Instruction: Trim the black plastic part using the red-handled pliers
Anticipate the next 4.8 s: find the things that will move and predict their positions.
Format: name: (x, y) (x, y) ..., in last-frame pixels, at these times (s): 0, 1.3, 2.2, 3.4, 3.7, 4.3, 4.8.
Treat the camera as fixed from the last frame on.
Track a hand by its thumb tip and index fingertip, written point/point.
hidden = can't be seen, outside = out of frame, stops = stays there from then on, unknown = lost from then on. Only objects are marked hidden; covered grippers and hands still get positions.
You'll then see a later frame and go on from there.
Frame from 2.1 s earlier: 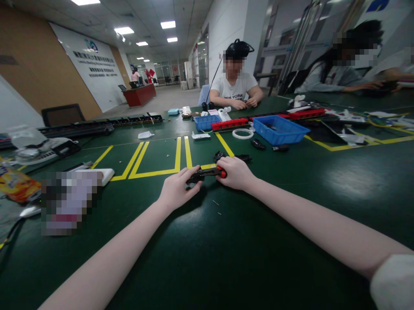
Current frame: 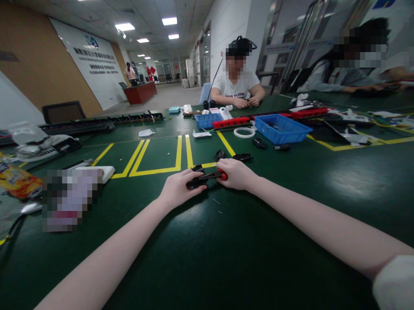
black plastic part with white label: (197, 181) (199, 182) (200, 187) stops
left hand: (204, 187)/(203, 174) (206, 189)/(205, 182) (207, 193)/(207, 181) stops

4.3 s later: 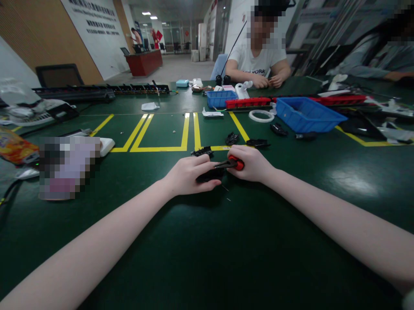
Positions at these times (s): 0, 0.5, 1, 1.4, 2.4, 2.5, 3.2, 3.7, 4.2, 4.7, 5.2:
red-handled pliers: (235, 163) (235, 162) (238, 158) (239, 162) (243, 157) stops
black plastic part with white label: (209, 175) (209, 174) (209, 177) (209, 177) (213, 171) (213, 171) (211, 170) (206, 161) (209, 172) (212, 180) (211, 179)
left hand: (218, 183)/(221, 167) (218, 181)/(221, 165) (217, 184)/(219, 168) (216, 183)/(216, 172) (215, 158)/(214, 176) (215, 159)/(215, 177) (214, 154)/(215, 172) (203, 147)/(207, 161) (214, 178)/(215, 166) (221, 186)/(219, 174) (221, 183)/(221, 173)
right hand: (229, 168)/(232, 163) (229, 167)/(232, 163) (229, 165)/(236, 158) (230, 171)/(226, 158) (224, 175)/(221, 176) (224, 174)/(222, 176) (221, 172)/(214, 169) (212, 180)/(206, 179) (231, 166)/(227, 168) (230, 174)/(223, 176) (228, 174)/(222, 173)

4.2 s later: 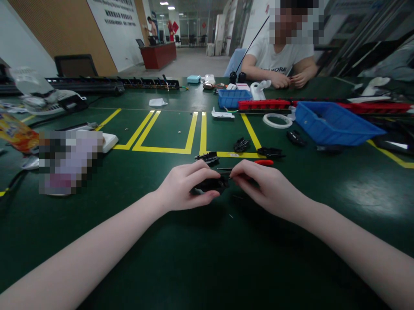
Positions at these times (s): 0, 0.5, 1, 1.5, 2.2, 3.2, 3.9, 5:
red-handled pliers: (252, 168) (252, 168) (252, 168) (252, 168) (252, 168) (261, 189) (261, 193) (260, 189)
black plastic part with white label: (211, 184) (213, 192) (213, 191) (212, 191) (215, 186) (212, 185) (214, 186) (217, 184)
left hand: (216, 193)/(218, 178) (222, 201)/(223, 185) (223, 198)/(225, 185) (223, 200)/(225, 186) (222, 194)/(226, 181) (220, 192)/(226, 179) (218, 194)/(226, 178) (220, 190)/(227, 176)
right hand: (237, 180)/(232, 181) (234, 189)/(226, 191) (232, 189)/(225, 188) (231, 191)/(224, 191) (260, 185)/(260, 161) (269, 205)/(268, 178) (268, 207)/(267, 184) (264, 203)/(260, 178)

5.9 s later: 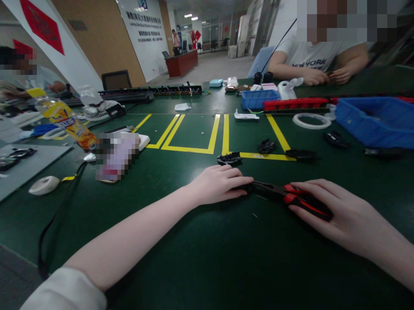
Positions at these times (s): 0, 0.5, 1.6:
red-handled pliers: (290, 195) (293, 195) (301, 201)
left hand: (245, 192)/(252, 180) (245, 192)/(251, 180) (244, 194)/(258, 185)
right hand: (296, 210)/(289, 186) (299, 209)/(293, 188) (303, 214)/(299, 193)

